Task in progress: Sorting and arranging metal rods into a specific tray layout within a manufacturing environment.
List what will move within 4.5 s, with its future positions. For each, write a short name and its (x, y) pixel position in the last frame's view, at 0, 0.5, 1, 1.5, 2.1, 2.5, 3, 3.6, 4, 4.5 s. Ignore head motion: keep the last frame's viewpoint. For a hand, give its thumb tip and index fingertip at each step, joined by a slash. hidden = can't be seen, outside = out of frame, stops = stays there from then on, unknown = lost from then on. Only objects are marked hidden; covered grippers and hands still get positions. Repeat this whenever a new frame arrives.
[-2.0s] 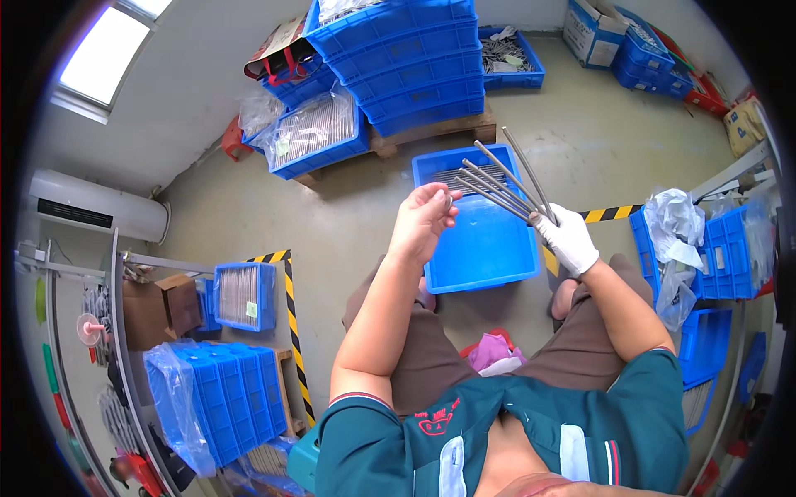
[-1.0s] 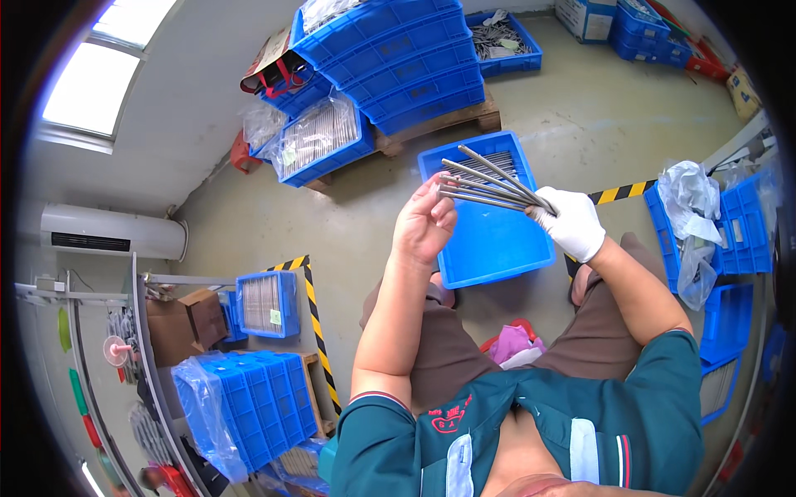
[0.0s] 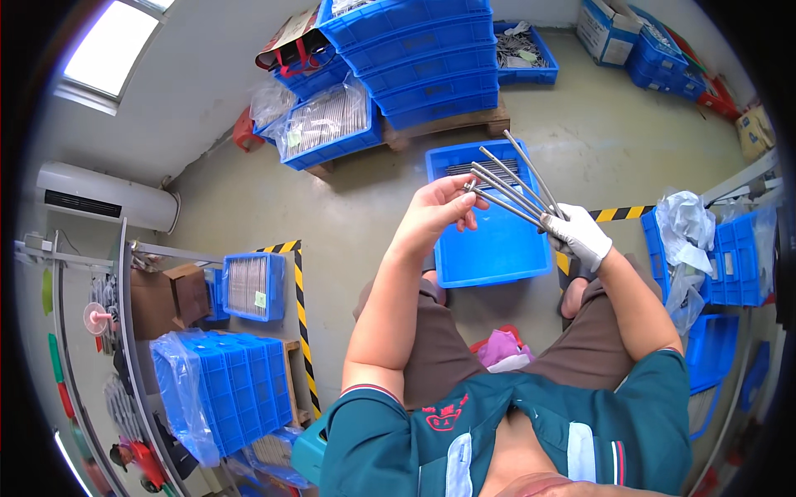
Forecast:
bundle of steel rods: (520, 195) (521, 193) (514, 198) (509, 197) (519, 194) (564, 209) (551, 217) (531, 221) (530, 218) (516, 227)
small metal ring gauge: (470, 186) (469, 198) (462, 202) (447, 184) (463, 188) (514, 196) (503, 189) (485, 203) (453, 180) (469, 191)
left hand: (472, 197)/(475, 177) (472, 207)/(475, 183) (464, 210)/(467, 192) (446, 190)/(453, 181) (471, 200)/(471, 182) (519, 202)/(519, 192) (502, 190)/(503, 187) (491, 213)/(494, 194) (457, 184)/(462, 179) (468, 193)/(473, 194)
right hand: (541, 215)/(544, 232) (543, 217)/(549, 214) (541, 223)/(544, 223) (541, 220)/(545, 219) (552, 218)/(556, 217) (588, 231)/(587, 228) (580, 240)/(578, 235) (562, 243)/(561, 243) (561, 237)/(562, 239) (546, 243)/(558, 243)

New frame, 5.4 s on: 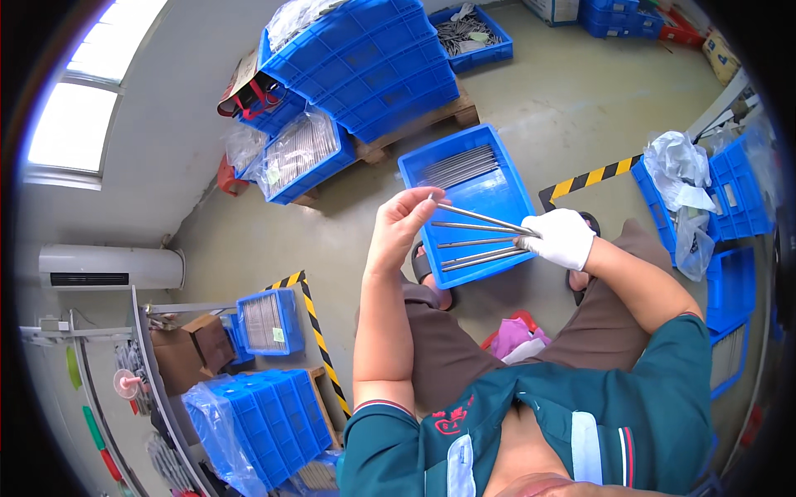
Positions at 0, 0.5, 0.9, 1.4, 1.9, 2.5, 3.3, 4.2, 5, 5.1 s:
bundle of steel rods: (488, 234) (490, 232) (487, 240) (494, 236) (694, 226) (624, 321) (609, 311) (622, 312) hidden hidden
small metal ring gauge: (432, 199) (437, 204) (436, 207) (385, 184) (405, 180) (431, 185) (443, 206) (439, 207) (401, 189) (386, 187)
left hand: (428, 200)/(436, 191) (439, 206)/(442, 200) (440, 212)/(444, 199) (393, 188)/(399, 180) (399, 177)/(410, 176) (427, 183)/(434, 186) (441, 202)/(445, 204) (437, 202)/(441, 205) (396, 188)/(406, 189) (383, 188)/(395, 185)
right hand: (519, 241)/(533, 239) (522, 242)/(537, 236) (519, 251)/(532, 244) (526, 235)/(539, 230) (688, 257)/(697, 263) (618, 329)/(622, 340) (601, 335)/(598, 335) (613, 326)/(614, 324) (553, 141)/(548, 135) (510, 152)/(506, 149)

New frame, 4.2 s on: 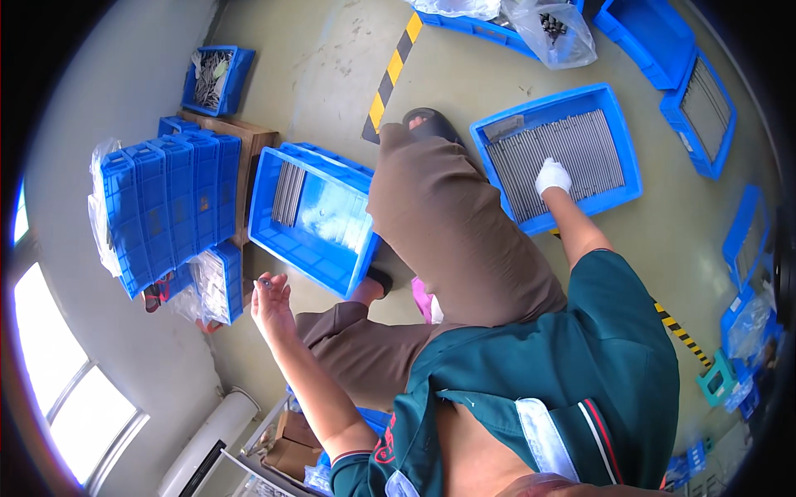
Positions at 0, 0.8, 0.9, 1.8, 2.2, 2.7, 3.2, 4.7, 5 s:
bundle of steel rods: hidden hidden hidden (335, 198) (328, 194) (336, 185) (286, 212) (239, 265) (249, 256)
small metal ring gauge: (264, 282) (235, 299) (226, 311) (224, 328) (216, 323) hidden hidden (237, 299) (225, 310)
left hand: (256, 285)/(266, 276) (231, 304)/(239, 293) (224, 315)/(230, 302) (222, 333)/(225, 319) (215, 331)/(220, 316) (209, 321)/(216, 306) (207, 315)/(214, 301) (239, 301)/(238, 289) (227, 315)/(225, 302)
right hand: (547, 172)/(549, 167) (292, 119)/(287, 116) (285, 159)/(284, 156) (332, 186)/(337, 183) (324, 184)/(331, 178) (337, 174)/(340, 167) (300, 212)/(310, 189) (257, 253)/(261, 241) (267, 247)/(275, 229)

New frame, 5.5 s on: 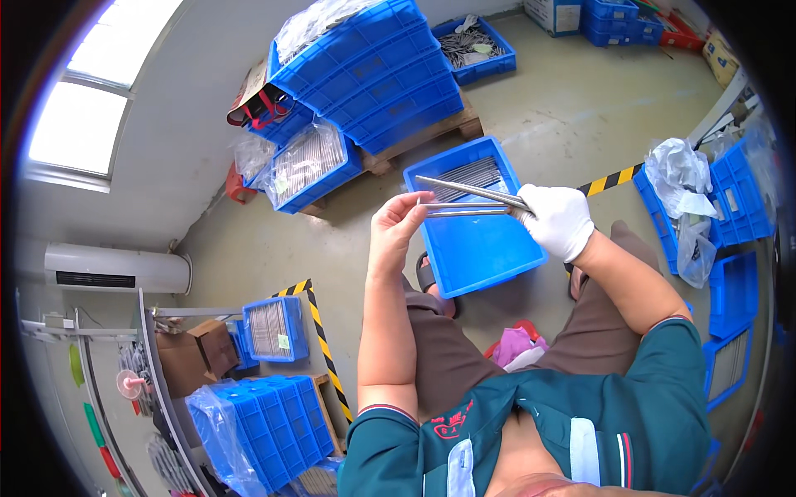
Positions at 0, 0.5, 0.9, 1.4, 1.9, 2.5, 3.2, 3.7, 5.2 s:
bundle of steel rods: (478, 200) (485, 201) (477, 215) (476, 232) (469, 237) (476, 239) (475, 239) (472, 246) (466, 212)
small metal ring gauge: (420, 203) (430, 204) (411, 199) (419, 220) (403, 218) (413, 214) (419, 220) (412, 214) hidden
left hand: (426, 207)/(428, 193) (431, 210)/(432, 197) (410, 203)/(419, 195) (424, 225)/(426, 204) (403, 225)/(406, 208) (414, 219)/(422, 210) (425, 226)/(426, 207) (411, 214)/(418, 207) (493, 212)/(510, 206)
right hand: (513, 210)/(524, 204) (517, 213)/(522, 207) (507, 222)/(523, 239) (504, 242)/(518, 258) (499, 250)/(516, 262) (500, 238)/(521, 251) (500, 241)/(521, 247) (499, 249)/(520, 253) (487, 259)/(493, 256)

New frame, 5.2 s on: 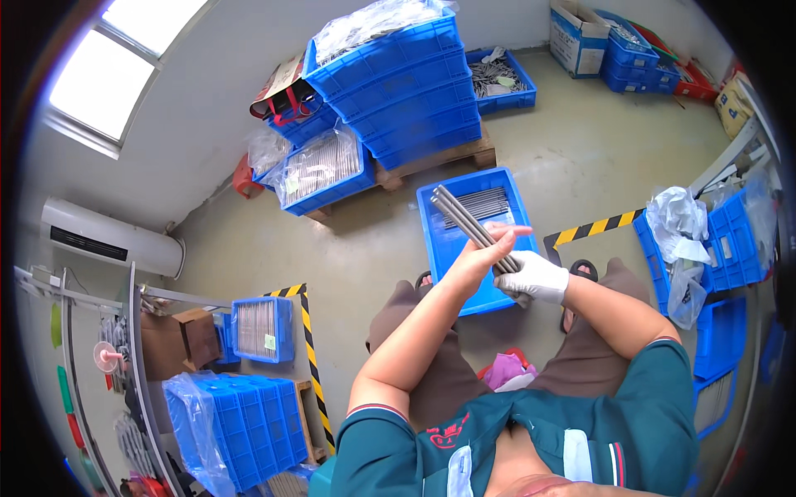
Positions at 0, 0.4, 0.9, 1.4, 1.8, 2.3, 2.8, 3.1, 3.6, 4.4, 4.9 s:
bundle of steel rods: (478, 232) (494, 260) (508, 233) (507, 214) (503, 215) (500, 217) (498, 223) (498, 223) (493, 225) (490, 226) (488, 236)
left hand: (505, 234)/(519, 231) (508, 250)/(490, 248) (459, 251)/(464, 230) (431, 213)/(447, 213) (439, 215)/(453, 217) (446, 223)/(455, 217) (446, 234)/(450, 226) (441, 237)/(446, 231) (431, 227)/(443, 224) (443, 232)/(447, 225) (430, 227)/(437, 224)
right hand: (492, 280)/(498, 278) (516, 250)/(502, 291) (518, 251)/(524, 268) (529, 239)/(534, 239) (530, 238)/(537, 236) (526, 239)/(535, 236) (522, 246)/(524, 245) (523, 246)/(525, 241) (521, 242)/(529, 242) (518, 240)/(528, 239) (518, 249)/(527, 249)

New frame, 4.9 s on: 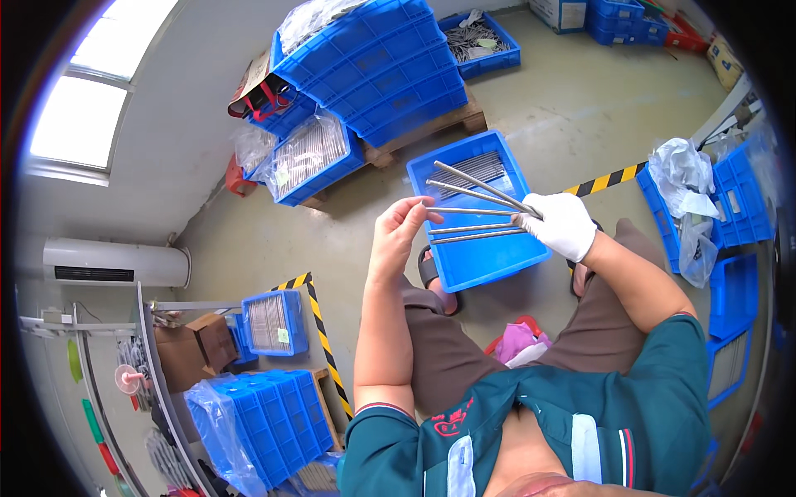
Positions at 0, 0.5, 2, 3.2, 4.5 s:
bundle of steel rods: (485, 207) (482, 212) (481, 233) (475, 263) (628, 324)
small metal ring gauge: (422, 204) (427, 211) (424, 207) (401, 207) (416, 194)
left hand: (422, 205)/(430, 200) (430, 214)/(434, 201) (420, 209)/(426, 202) (399, 212)/(406, 198) (418, 191)/(422, 195)
right hand: (518, 218)/(528, 218) (513, 222)/(527, 222) (508, 238)/(521, 239) (505, 268)/(526, 280) (623, 337)/(624, 346)

